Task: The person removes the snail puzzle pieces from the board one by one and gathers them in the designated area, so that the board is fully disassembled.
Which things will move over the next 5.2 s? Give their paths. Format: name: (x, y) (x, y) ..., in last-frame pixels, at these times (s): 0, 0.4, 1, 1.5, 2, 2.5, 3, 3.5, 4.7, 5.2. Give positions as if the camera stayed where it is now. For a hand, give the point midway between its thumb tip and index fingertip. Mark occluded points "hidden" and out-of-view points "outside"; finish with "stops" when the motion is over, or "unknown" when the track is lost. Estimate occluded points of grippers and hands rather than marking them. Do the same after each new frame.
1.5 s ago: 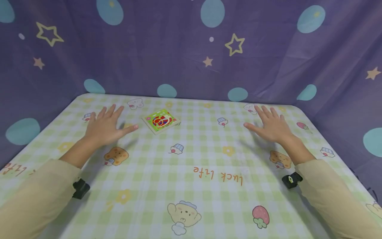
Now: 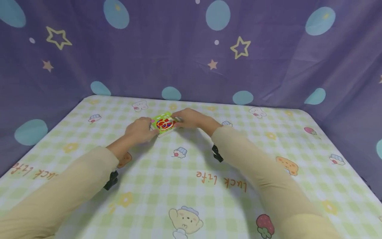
wooden snail puzzle board: (164, 123) (164, 123) (167, 125) (173, 132) (185, 140) (195, 150) (198, 160) stops
green puzzle piece with pink flower: hidden hidden hidden hidden hidden (185, 141) (190, 150) stops
left hand: (150, 125) (153, 127) (156, 128) (162, 132) (173, 140) (183, 150) (187, 160) (187, 160) (187, 159) (186, 152)
right hand: (168, 121) (164, 123) (165, 125) (174, 131) (186, 141) (197, 153) (201, 164) (202, 165) (202, 164) (196, 165)

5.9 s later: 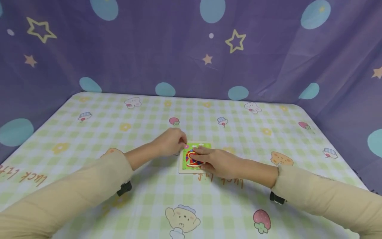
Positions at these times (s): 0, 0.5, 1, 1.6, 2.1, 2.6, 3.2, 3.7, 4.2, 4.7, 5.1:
green puzzle piece with pink flower: (187, 147) (187, 147) (187, 146) (187, 145) (188, 145) (185, 143) (171, 137) (149, 135) (140, 135) stops
left hand: (181, 145) (182, 144) (182, 141) (182, 143) (184, 143) (179, 139) (164, 133) (143, 129) (135, 130) stops

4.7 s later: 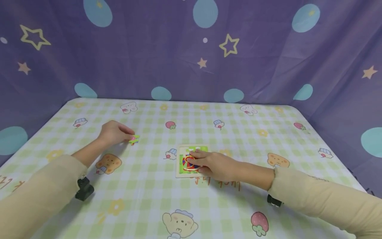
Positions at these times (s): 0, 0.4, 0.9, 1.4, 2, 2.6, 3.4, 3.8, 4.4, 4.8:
green puzzle piece with red tab: (193, 149) (193, 149) (193, 149) (193, 149) (193, 149) (195, 150) (195, 146) (181, 143) (157, 140) (151, 139)
left hand: (130, 135) (131, 136) (131, 136) (147, 137) (180, 149) (186, 149) (185, 145) (170, 141) (148, 137) (142, 137)
right hand: (188, 165) (188, 166) (188, 165) (189, 165) (195, 168) stops

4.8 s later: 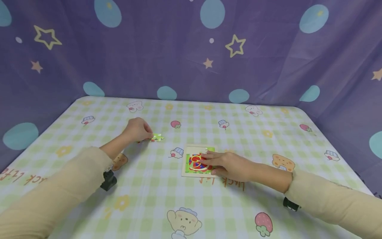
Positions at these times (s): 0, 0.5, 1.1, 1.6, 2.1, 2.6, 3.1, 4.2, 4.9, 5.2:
green puzzle piece with white flower: (210, 150) (210, 150) (210, 150) (210, 150) (210, 150) (210, 151) (210, 151) (210, 151) (204, 148) (196, 146)
left hand: (148, 135) (146, 136) (151, 132) (178, 136) (201, 150) (204, 151) (203, 148) (205, 146) (198, 143) (189, 141)

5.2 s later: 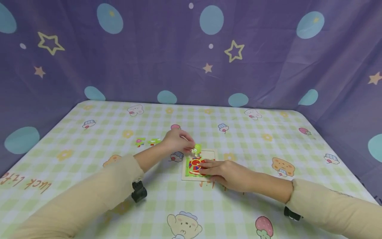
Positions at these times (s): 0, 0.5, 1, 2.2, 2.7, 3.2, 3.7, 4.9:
green puzzle piece with white flower: (196, 149) (173, 141) stops
left hand: (189, 144) (167, 136) (165, 137) (187, 162) (187, 160) (186, 157) (185, 159) (185, 154)

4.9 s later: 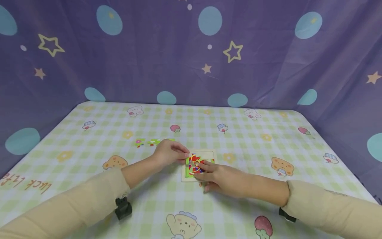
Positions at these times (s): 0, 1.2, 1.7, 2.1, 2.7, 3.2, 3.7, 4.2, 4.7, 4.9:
red and green puzzle piece: (192, 159) (145, 153) (138, 154) stops
left hand: (184, 154) (140, 148) (133, 149) (133, 152) (135, 147) (170, 150) (194, 157) (196, 158) (197, 157) (196, 154)

